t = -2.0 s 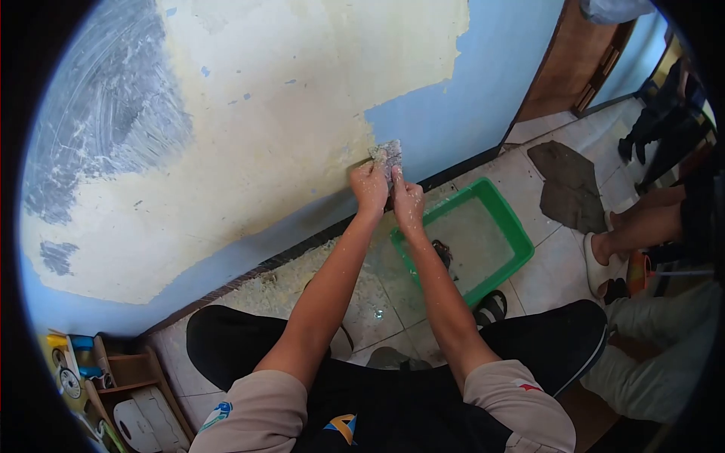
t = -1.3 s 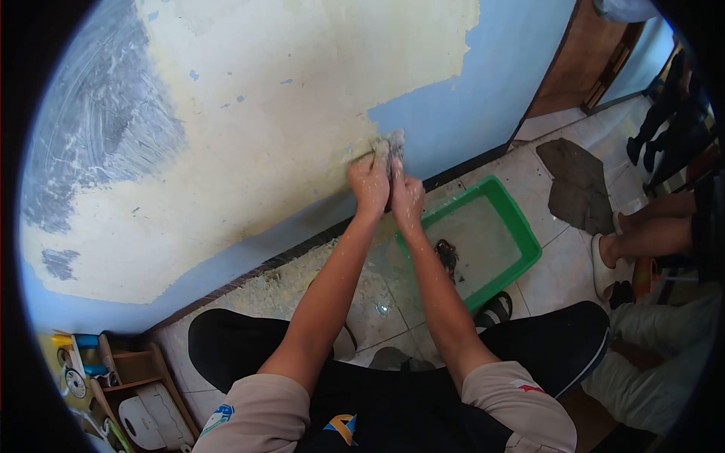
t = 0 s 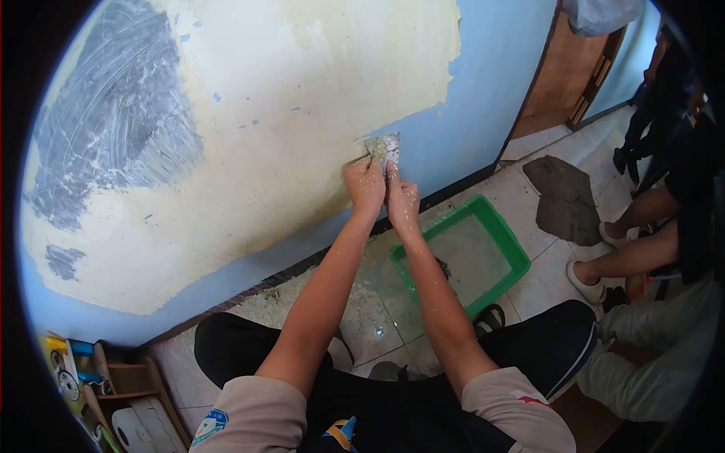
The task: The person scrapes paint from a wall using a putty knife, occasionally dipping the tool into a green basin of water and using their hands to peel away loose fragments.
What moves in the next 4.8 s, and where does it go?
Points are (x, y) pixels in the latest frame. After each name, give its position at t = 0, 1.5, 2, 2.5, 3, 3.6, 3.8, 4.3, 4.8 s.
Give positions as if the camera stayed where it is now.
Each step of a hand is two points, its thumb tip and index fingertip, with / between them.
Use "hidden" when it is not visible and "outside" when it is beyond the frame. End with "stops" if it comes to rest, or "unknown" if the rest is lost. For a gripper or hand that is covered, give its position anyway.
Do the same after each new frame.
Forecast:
metal putty knife with wooden handle: (385, 155) (382, 140) (384, 151) (377, 200) (381, 234) (417, 212) (402, 227) (412, 242) (429, 249)
dark wet rag with red patches: (443, 270) (443, 270) (443, 270) (443, 270) (443, 270) (443, 270) (443, 270) (427, 278) (454, 243)
left hand: (380, 153)/(379, 173) (377, 141)/(382, 159) (377, 148)/(379, 171) (373, 191)/(378, 207) (377, 262)/(372, 257) (401, 229)/(400, 229) (404, 225)/(411, 230) (419, 248)/(418, 254) (433, 264)/(430, 261)
right hand: (391, 165)/(386, 197) (390, 151)/(392, 184) (388, 161)/(389, 193) (387, 201)/(390, 226) (396, 240)/(403, 234) (423, 222)/(419, 233) (419, 224)/(405, 235) (424, 287)/(432, 268) (449, 239)/(456, 237)

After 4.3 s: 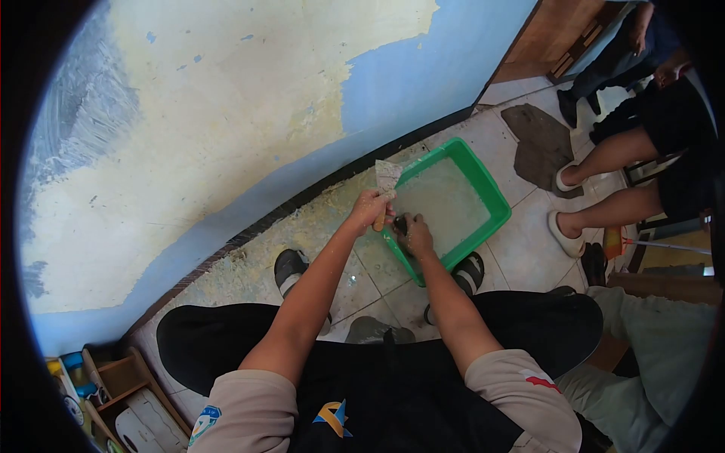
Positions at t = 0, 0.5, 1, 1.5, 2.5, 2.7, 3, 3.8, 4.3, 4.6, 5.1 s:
metal putty knife with wooden handle: (386, 187) (404, 194) (402, 207) (412, 192) (395, 165) (393, 167) (393, 160) (363, 154) (357, 153) stops
dark wet rag with red patches: (402, 225) (435, 186) (415, 192) (401, 184) (408, 195) (422, 208) (427, 224) stops
left hand: (394, 194)/(393, 199) (410, 210)/(406, 207) (407, 220)/(397, 213) (405, 197)/(407, 210) (411, 197)/(394, 186) (414, 194)/(393, 185) (401, 172)/(400, 181) (358, 144)/(359, 161) (351, 146)/(350, 164) stops
right hand: (400, 235)/(408, 214) (427, 183)/(434, 181) (415, 171)/(424, 168) (414, 178)/(400, 183) (407, 181)/(414, 180) (419, 193)/(422, 199) (419, 186)/(420, 194) (370, 162)/(370, 182) (362, 160)/(360, 183) (359, 160)/(358, 182) (360, 161)/(364, 180)

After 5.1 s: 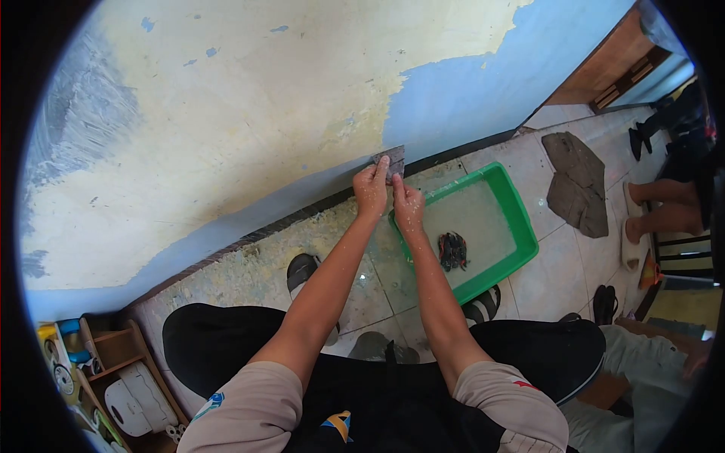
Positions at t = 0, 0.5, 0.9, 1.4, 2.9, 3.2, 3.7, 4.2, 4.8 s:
metal putty knife with wooden handle: (392, 169) (391, 167) (389, 163) (398, 153) (390, 167) stops
left hand: (385, 158)/(388, 177) (388, 156)/(375, 177) (389, 155)/(375, 173) (392, 145)/(395, 165) (387, 161)/(381, 185) (386, 162)/(380, 186) (386, 161)/(381, 185) (384, 161)/(380, 186) (383, 158)/(372, 180)
right hand: (394, 176)/(395, 196) (394, 174)/(391, 203) (390, 174)/(384, 201) (403, 156)/(403, 183) (393, 176)/(389, 195) (393, 176)/(389, 193) (395, 175)/(391, 197) (393, 175)/(389, 199) (386, 172)/(379, 195)

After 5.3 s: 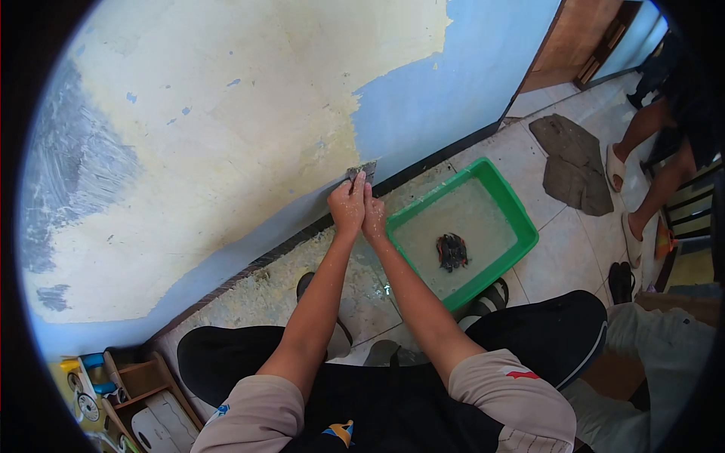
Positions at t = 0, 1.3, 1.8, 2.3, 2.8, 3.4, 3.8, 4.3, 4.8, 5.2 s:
left hand: (363, 173)/(356, 192) (365, 168)/(359, 188) (364, 175)/(368, 195) (361, 176)/(370, 191) (359, 176)/(368, 190) (349, 179)/(354, 201) (353, 179)/(352, 195) stops
right hand: (367, 183)/(358, 209) (372, 177)/(369, 199) (373, 185)/(373, 209) (370, 187)/(371, 203) (368, 186)/(370, 205) (358, 188)/(358, 207) stops

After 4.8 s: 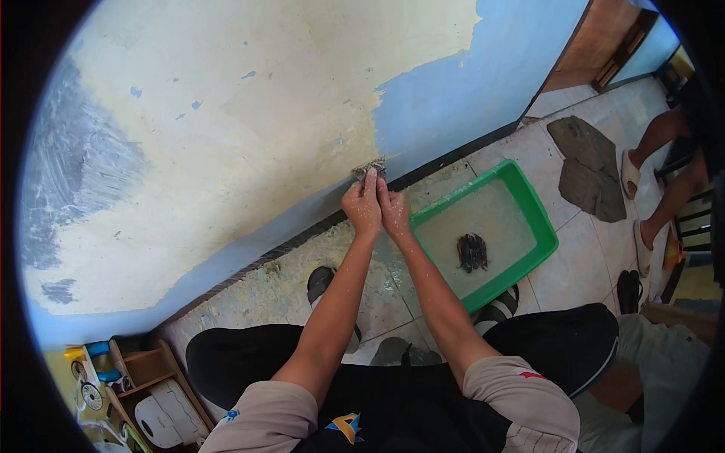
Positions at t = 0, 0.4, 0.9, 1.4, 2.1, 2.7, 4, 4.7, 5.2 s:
metal putty knife with wooden handle: (375, 176) (373, 173) (375, 172) (369, 166) (374, 170) (374, 164) (372, 163) (372, 150) (366, 136)
left hand: (371, 171)/(375, 189) (371, 171)/(373, 185) (371, 167)/(377, 183) (367, 160)/(375, 179) (372, 165)/(372, 187) (370, 157)/(373, 180) (370, 157)/(372, 179) (369, 145)/(376, 171) (364, 127)/(372, 146)
right hand: (379, 179)/(376, 201) (376, 180)/(375, 203) (379, 173)/(379, 190) (377, 169)/(376, 186) (378, 173)/(376, 192) (380, 165)/(381, 187) (376, 167)/(374, 185) (378, 158)/(379, 183) (373, 139)/(376, 167)

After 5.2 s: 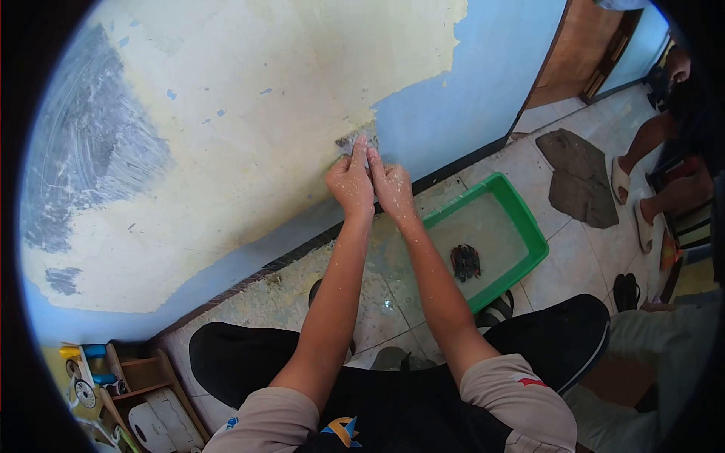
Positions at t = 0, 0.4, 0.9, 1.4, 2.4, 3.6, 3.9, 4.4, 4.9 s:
metal putty knife with wooden handle: (362, 149) (365, 150) (373, 160) (377, 151) (380, 136) (387, 121) (384, 143) (379, 120) (378, 129)
left hand: (360, 141)/(367, 159) (363, 144)/(369, 159) (372, 153)/(377, 165) (378, 145)/(383, 161) (380, 138)/(387, 160) (386, 123)/(393, 137) (383, 141)/(388, 157) (378, 118)/(382, 143) (377, 130)/(379, 150)
right hand: (369, 152)/(372, 179) (372, 154)/(372, 187) (380, 165)/(382, 195) (386, 154)/(390, 184) (391, 145)/(395, 178) (397, 132)/(397, 164) (390, 153)/(392, 179) (387, 131)/(389, 167) (386, 140)/(387, 177)

